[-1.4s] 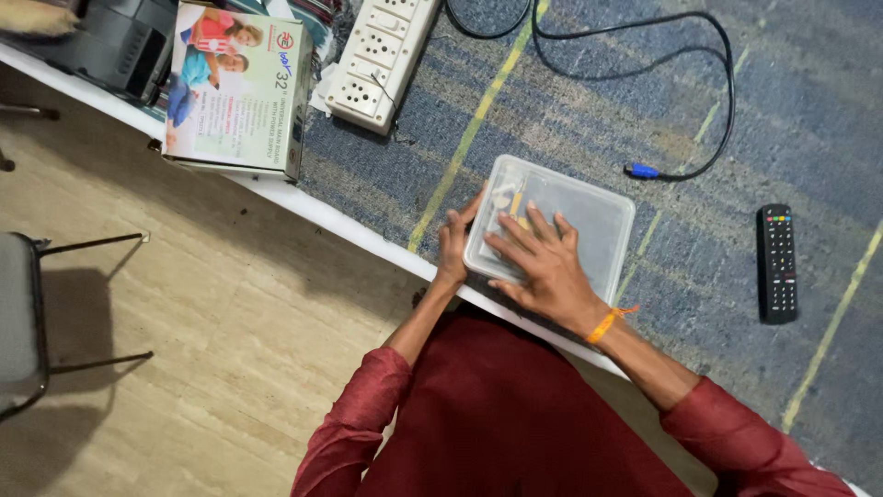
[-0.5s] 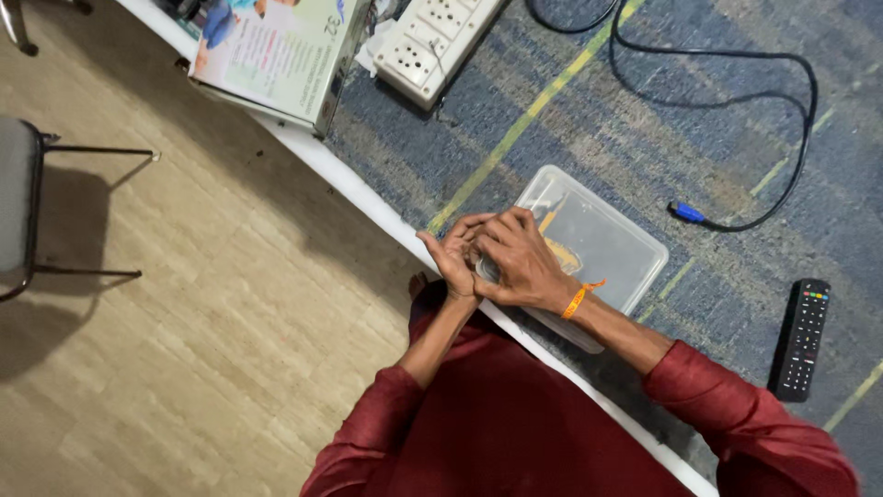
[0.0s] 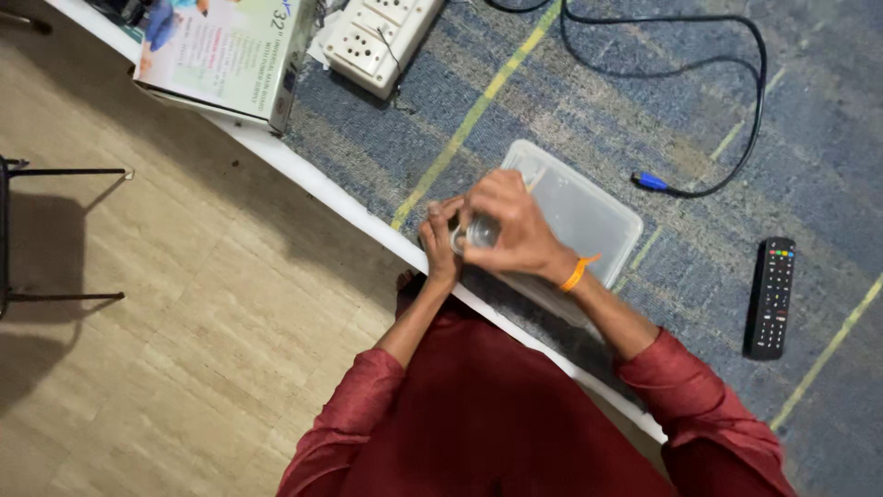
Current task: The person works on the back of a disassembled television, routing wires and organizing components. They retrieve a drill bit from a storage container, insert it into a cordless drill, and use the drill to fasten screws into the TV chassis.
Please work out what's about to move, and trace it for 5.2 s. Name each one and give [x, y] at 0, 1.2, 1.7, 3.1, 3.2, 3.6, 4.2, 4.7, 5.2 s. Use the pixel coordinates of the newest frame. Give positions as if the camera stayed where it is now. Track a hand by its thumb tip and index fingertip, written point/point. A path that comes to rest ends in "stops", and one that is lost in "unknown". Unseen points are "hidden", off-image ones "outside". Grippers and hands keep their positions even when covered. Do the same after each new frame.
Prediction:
clear plastic lid: [553, 231] [546, 229] [733, 159] [722, 242] stops
folded black and yellow sandpaper: hidden [576, 243] [576, 243] [737, 262] stops
clear case of bits with green holder: hidden hidden [598, 225] [598, 225] [598, 225] [594, 237] [589, 201] [428, 146] [450, 151]
left hand: [435, 207]/[471, 202] [432, 209]/[471, 196] [469, 218]/[480, 204] [572, 222]/[569, 176] [578, 219]/[573, 174] [585, 214]/[572, 186] [553, 177]/[560, 145] [389, 163]/[384, 150] [425, 171]/[414, 152]
right hand: [464, 250]/[473, 228] [573, 333]/[550, 260] [844, 177]/[844, 163] [780, 297]/[824, 298] [725, 291]/[739, 282] [591, 282]/[632, 244] [630, 262]/[671, 217] [666, 262]/[674, 248] [550, 248]/[565, 208]

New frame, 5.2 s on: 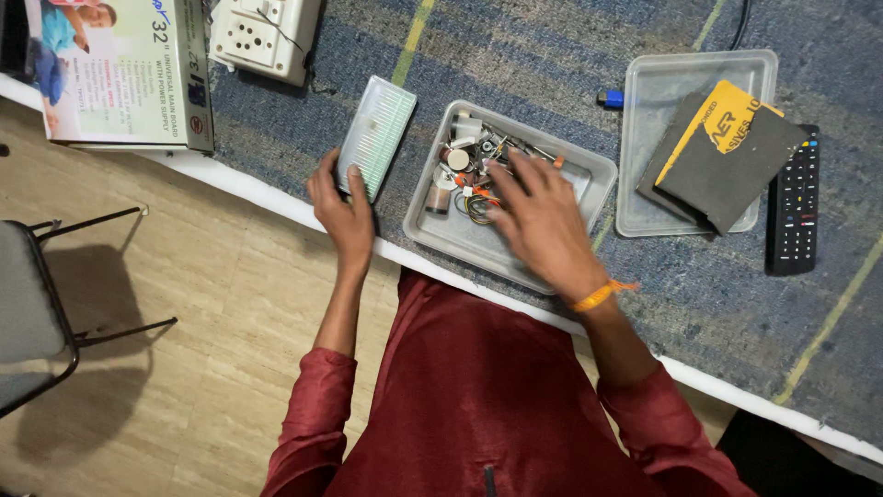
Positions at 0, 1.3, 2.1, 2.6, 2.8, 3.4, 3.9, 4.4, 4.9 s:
right hand: [491, 211]/[495, 165] [494, 185]/[501, 164] [456, 192]/[471, 148] [479, 236]/[482, 217] [512, 185]/[512, 153] [523, 187]/[521, 178] [497, 161]/[511, 148] [499, 165]/[512, 160] [552, 183]/[555, 174]

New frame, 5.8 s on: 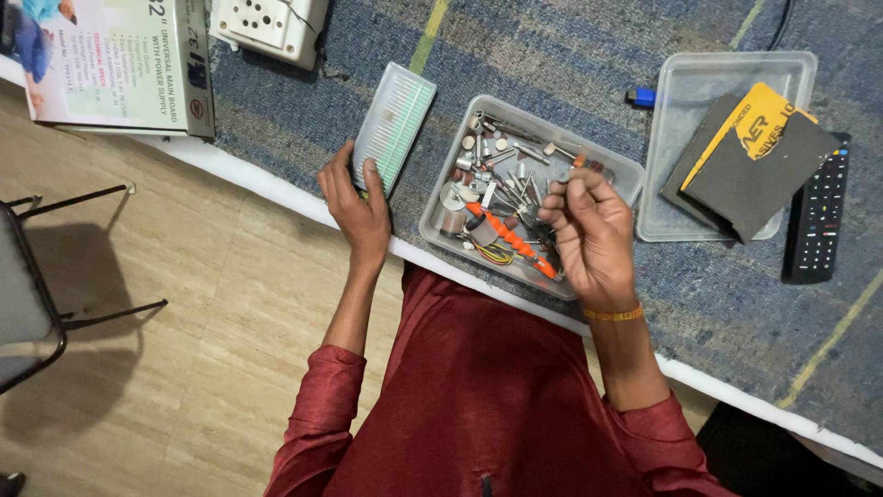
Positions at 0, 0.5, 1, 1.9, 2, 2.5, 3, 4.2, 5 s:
small grey disc bit: [557, 189] [565, 189] [638, 183] [607, 179] [579, 186] hidden hidden hidden hidden
right hand: [577, 184]/[572, 175] [570, 194]/[565, 189] [660, 187]/[659, 194] [616, 173]/[601, 176] [575, 185]/[567, 184] [512, 204]/[502, 193] [521, 174]/[514, 131] [516, 183]/[507, 171] [451, 173]/[458, 159]

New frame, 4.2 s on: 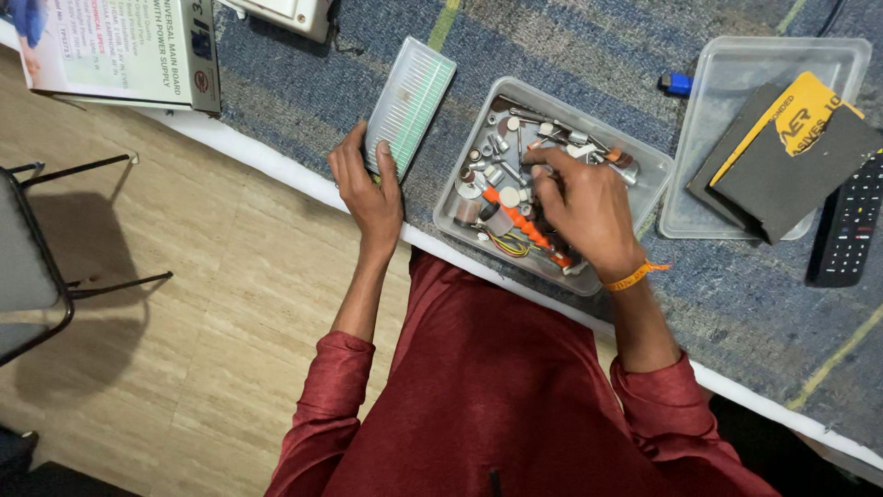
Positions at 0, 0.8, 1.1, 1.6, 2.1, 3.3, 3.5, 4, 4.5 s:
coil of yellow and black wire: [510, 243] [510, 243] [510, 243] [510, 243] [510, 243] [510, 243] [510, 243] [506, 240] [572, 180]
right hand: [539, 173]/[529, 160] [470, 159]/[478, 144] [491, 147]/[487, 144] [572, 148]/[562, 151] [587, 156]/[581, 139] [507, 230]/[490, 200] [509, 198]/[508, 164] [505, 243]/[507, 226] [565, 204]/[574, 193]

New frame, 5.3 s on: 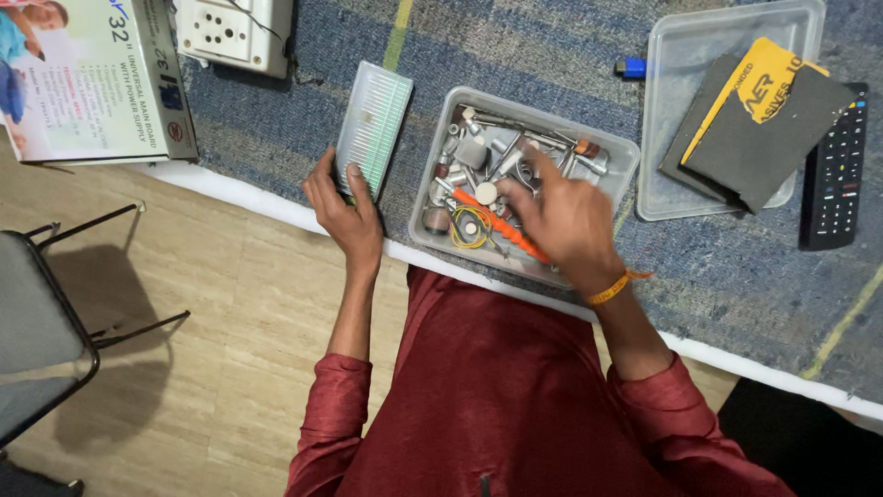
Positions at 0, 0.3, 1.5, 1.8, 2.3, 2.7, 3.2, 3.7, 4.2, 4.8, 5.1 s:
clear case of bits with green holder: [373, 133] [373, 133] [380, 129] [389, 136] [334, 158] [288, 161] [280, 164] [282, 161] [286, 159] [276, 135] [297, 151]
small metal mandrel bit: hidden hidden [533, 206] [511, 218] [383, 213] [315, 204] [300, 211] [303, 216] [306, 213] [320, 209] [326, 205]
left hand: [352, 167]/[332, 151] [354, 166]/[333, 150] [345, 167]/[330, 148] [370, 160]/[359, 141] [291, 188]/[292, 155] [229, 187]/[246, 162] [208, 176]/[235, 159] [214, 173]/[240, 161] [218, 170]/[243, 156] [224, 145]/[241, 137] [248, 157]/[266, 152]
right hand: [502, 188]/[526, 151] [509, 204]/[527, 176] [558, 219]/[540, 204] [529, 227]/[513, 211] [363, 213]/[366, 191] [284, 193]/[292, 178] [274, 193]/[285, 179] [272, 194]/[289, 172] [277, 191]/[293, 170] [325, 193]/[326, 161] [336, 193]/[335, 169]

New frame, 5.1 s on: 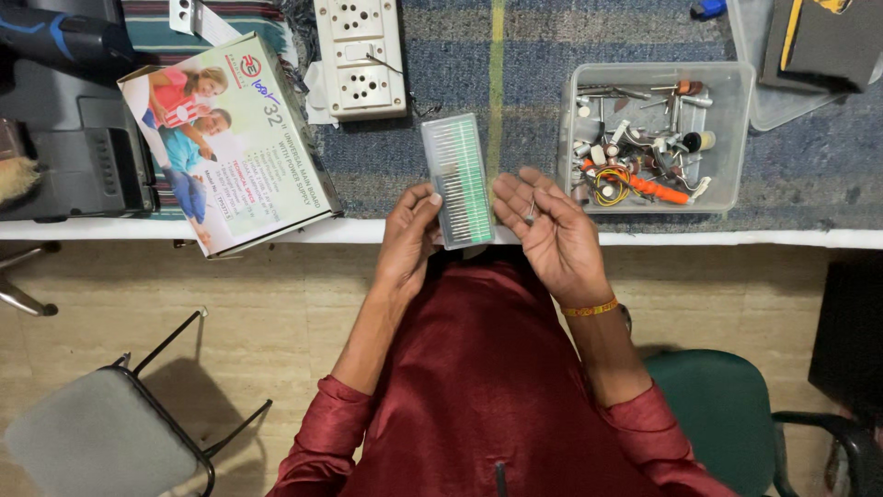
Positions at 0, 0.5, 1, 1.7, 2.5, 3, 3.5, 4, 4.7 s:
clear case of bits with green holder: [458, 181] [475, 183] [461, 184] [406, 251] [47, 353] outside outside outside outside
small metal mandrel bit: [531, 208] [525, 204] [507, 221] [453, 210] [6, 248] outside outside stops
left hand: [437, 196]/[442, 189] [452, 196]/[455, 189] [442, 199]/[445, 190] [387, 268]/[391, 259] [31, 376]/[43, 356] outside outside outside outside
right hand: [541, 191]/[527, 172] [539, 185]/[530, 180] [516, 198]/[508, 195] [442, 191]/[432, 181] [7, 247]/[15, 238] outside outside stops

